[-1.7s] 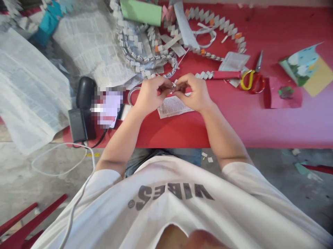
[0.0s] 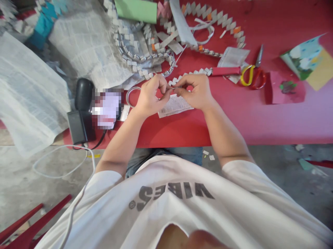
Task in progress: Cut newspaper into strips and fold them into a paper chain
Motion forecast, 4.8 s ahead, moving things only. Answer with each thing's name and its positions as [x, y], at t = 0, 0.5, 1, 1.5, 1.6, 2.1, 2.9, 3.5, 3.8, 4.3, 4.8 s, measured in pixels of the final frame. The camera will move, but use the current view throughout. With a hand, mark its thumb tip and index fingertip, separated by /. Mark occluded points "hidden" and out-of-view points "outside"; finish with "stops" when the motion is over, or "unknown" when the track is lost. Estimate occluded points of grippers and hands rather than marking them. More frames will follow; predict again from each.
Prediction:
small folded newspaper strip: [173, 89] [174, 81] [175, 84] [174, 85] [174, 85] [174, 85] [175, 87] [173, 84] stops
left hand: [173, 93]/[165, 92] [170, 82]/[160, 82] [175, 85]/[168, 82] [176, 86]/[165, 84] [176, 86]/[165, 84] [175, 86]/[161, 86] [177, 88]/[163, 87] [176, 86]/[161, 86] [175, 87]/[162, 85] [175, 85]/[162, 84] [173, 72]/[168, 85]
right hand: [171, 90]/[174, 89] [175, 87]/[177, 76] [175, 84]/[175, 80] [172, 85]/[171, 78] [171, 86]/[171, 79] [174, 85]/[167, 83] [178, 84]/[178, 85] [176, 84]/[174, 85] [177, 84]/[172, 83] [176, 83]/[175, 87] [134, 108]/[129, 97]

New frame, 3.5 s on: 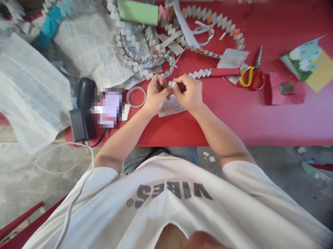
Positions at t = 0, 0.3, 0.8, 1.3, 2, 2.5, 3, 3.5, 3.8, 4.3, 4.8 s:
small folded newspaper strip: [173, 84] [172, 84] [173, 84] [171, 84] [171, 81] [167, 79] [169, 81] stops
left hand: [176, 86]/[161, 86] [174, 87]/[162, 85] [175, 85]/[162, 84] [173, 73]/[168, 86] [170, 81]/[166, 82] [159, 72]/[160, 86] [160, 69]/[156, 78] [174, 85]/[164, 82] [168, 83]/[159, 85] [170, 85]/[162, 83] [170, 86]/[165, 76]
right hand: [176, 84]/[173, 86] [176, 84]/[172, 84] [175, 83]/[175, 87] [134, 106]/[129, 97] [117, 115]/[113, 96] [115, 117]/[111, 102] [149, 75]/[149, 71] [174, 78]/[178, 91] [173, 82]/[170, 84] [175, 82]/[171, 87] [174, 83]/[173, 83]

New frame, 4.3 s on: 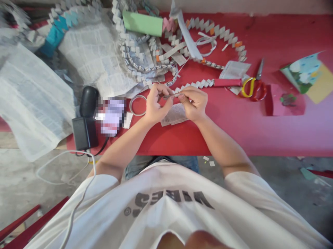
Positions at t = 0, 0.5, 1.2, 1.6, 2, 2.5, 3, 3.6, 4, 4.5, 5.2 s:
left hand: [173, 98]/[166, 95] [174, 100]/[169, 90] [177, 99]/[174, 95] [175, 101]/[172, 89] [172, 97]/[171, 91] [172, 97]/[172, 93] [171, 99]/[170, 99] [171, 101]/[172, 96] [175, 105]/[176, 96] [173, 97]/[174, 96] [174, 96]/[173, 93]
right hand: [180, 96]/[175, 99] [178, 96]/[177, 96] [177, 98]/[174, 96] [176, 101]/[173, 100] [176, 98]/[177, 100] [177, 98]/[179, 102] [176, 100]/[179, 104] [176, 101]/[179, 105] [177, 99]/[180, 102] [178, 102]/[176, 97] [179, 99]/[178, 100]

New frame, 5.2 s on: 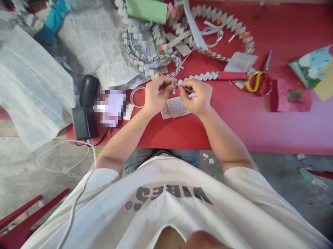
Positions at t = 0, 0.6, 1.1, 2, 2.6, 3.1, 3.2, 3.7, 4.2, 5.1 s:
small folded newspaper strip: [180, 86] [177, 87] [176, 86] [176, 83] [176, 84] [177, 85] [178, 85] [176, 85] [176, 87] [198, 73]
short zigzag paper chain with pink end: [210, 76] [210, 76] [210, 76] [210, 76] [210, 76] [210, 76] [210, 76] [210, 76] [210, 76] [197, 79]
left hand: [177, 86]/[176, 83] [175, 83]/[171, 88] [174, 86]/[170, 90] [178, 86]/[175, 80] [177, 85]/[173, 85] [175, 87]/[176, 87] [175, 86]/[175, 87] [173, 85]/[172, 88] [173, 89]/[173, 92] [173, 89]/[179, 81]
right hand: [182, 89]/[181, 90] [181, 89]/[181, 92] [178, 89]/[179, 91] [178, 87]/[175, 82] [180, 86]/[175, 81] [183, 86]/[181, 75] [184, 85]/[180, 76] [179, 86]/[175, 84] [178, 91]/[178, 93] [209, 71]/[196, 74]

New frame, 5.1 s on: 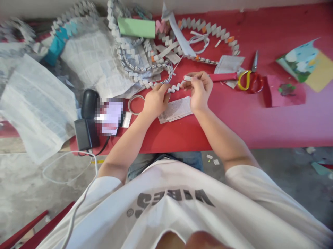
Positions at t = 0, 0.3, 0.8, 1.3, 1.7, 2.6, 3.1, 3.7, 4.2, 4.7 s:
small folded newspaper strip: [188, 78] [188, 80] [179, 87] [187, 87] [183, 86] [175, 86] [176, 90] [174, 99] [173, 100] [171, 99]
short zigzag paper chain with pink end: [188, 84] [184, 86] [202, 81] [188, 86] [191, 78] [156, 56] [165, 61] [168, 66] [168, 66] [165, 67]
left hand: [167, 95]/[172, 87] [170, 95]/[173, 88] [168, 96]/[171, 95] [170, 101]/[170, 94] [172, 91]/[169, 95] [161, 87]/[159, 84] [168, 97]/[167, 91] [172, 103]/[165, 98] [167, 97]/[160, 98] [168, 94]/[158, 94]
right hand: [197, 76]/[187, 79] [197, 68]/[189, 83] [175, 83]/[181, 87] [182, 90]/[183, 86] [180, 91]/[182, 91] [174, 92]/[175, 89] [175, 94]/[174, 91] [176, 97]/[175, 97] [173, 102]/[173, 102] [176, 97]/[172, 89]

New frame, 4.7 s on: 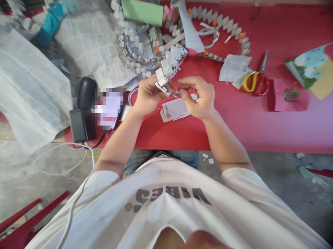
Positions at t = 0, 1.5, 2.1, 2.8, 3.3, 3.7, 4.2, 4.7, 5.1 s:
small folded newspaper strip: [175, 95] [177, 87] [175, 97] [176, 96] [176, 96] [176, 96] [176, 95] [173, 94] [173, 91]
short zigzag paper chain with pink end: [173, 58] [168, 58] [167, 63] [167, 63] [167, 63] [168, 63] [177, 60] [181, 66] [182, 64]
left hand: [173, 90]/[161, 88] [173, 86]/[167, 83] [174, 89]/[169, 84] [176, 95]/[170, 89] [176, 93]/[169, 91] [176, 96]/[170, 92] [175, 91]/[169, 92] [174, 96]/[168, 93] [174, 92]/[169, 92]
right hand: [181, 93]/[177, 84] [178, 87]/[179, 83] [177, 85]/[184, 88] [179, 84]/[185, 88] [179, 84]/[184, 89] [178, 85]/[184, 89] [175, 88]/[182, 90] [178, 92]/[180, 94] [178, 93]/[177, 93]

